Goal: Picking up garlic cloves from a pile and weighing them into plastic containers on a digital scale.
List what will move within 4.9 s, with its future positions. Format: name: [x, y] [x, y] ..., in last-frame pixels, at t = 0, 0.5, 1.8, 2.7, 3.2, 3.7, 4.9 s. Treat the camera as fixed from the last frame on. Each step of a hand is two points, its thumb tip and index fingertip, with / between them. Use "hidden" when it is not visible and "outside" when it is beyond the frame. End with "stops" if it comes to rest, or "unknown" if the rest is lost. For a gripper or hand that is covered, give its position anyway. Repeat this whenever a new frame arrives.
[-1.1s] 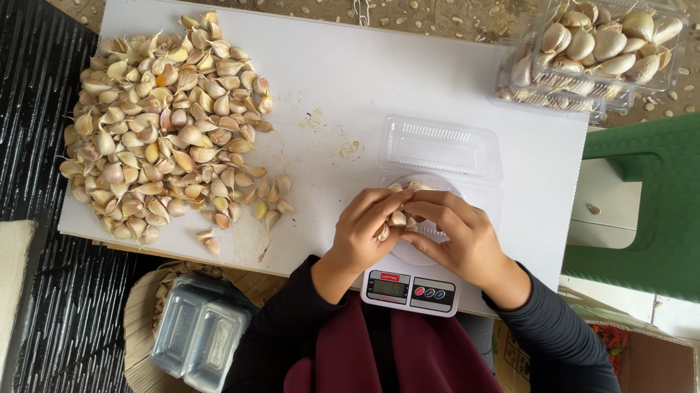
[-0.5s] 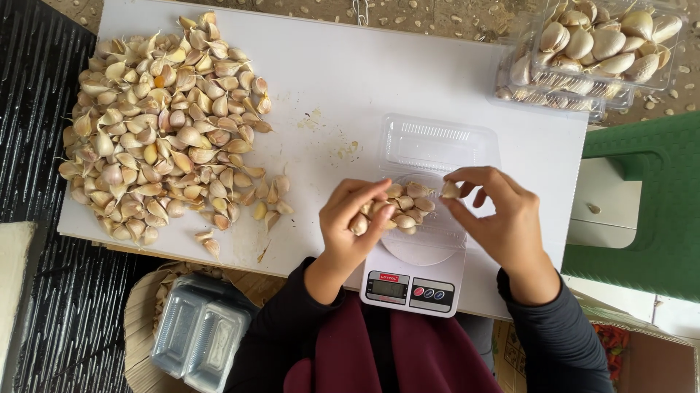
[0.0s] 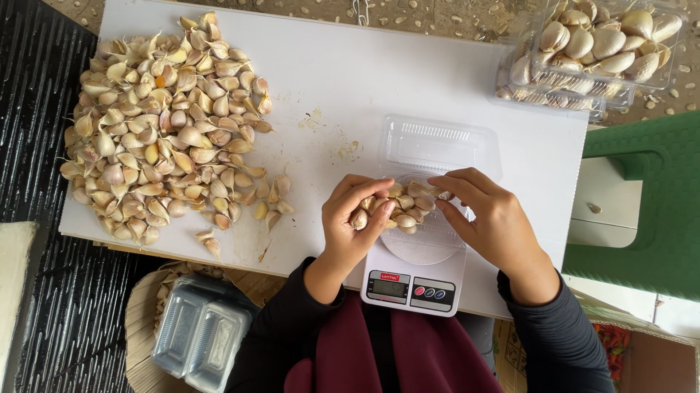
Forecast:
handful of garlic cloves: [364, 215] [364, 215] [368, 220] [407, 229] [382, 176] [385, 179] [409, 208]
pale garlic clove: hidden hidden hidden [420, 216] [447, 195] [438, 196] hidden
left hand: [390, 202]/[389, 182] [391, 201]/[390, 183] [395, 205]/[394, 189] [439, 221]/[444, 183] [415, 173]/[416, 144] [416, 177]/[417, 156] [420, 196]/[443, 159]
right hand: [440, 199]/[432, 186] [453, 193]/[446, 183] [448, 201]/[443, 201] [422, 220]/[423, 213] [445, 194]/[444, 191] [439, 197]/[439, 192] [425, 209]/[423, 188]

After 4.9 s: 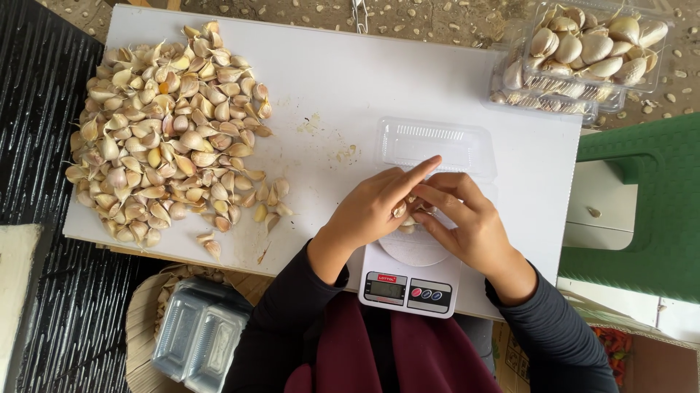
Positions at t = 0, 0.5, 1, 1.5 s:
left hand: [412, 196]/[433, 159] [412, 202]/[439, 164] [432, 213]/[442, 176] [425, 203]/[433, 180]
right hand: [417, 209]/[414, 188] [413, 213]/[408, 203] [435, 197]/[426, 189] [432, 200]/[429, 191]

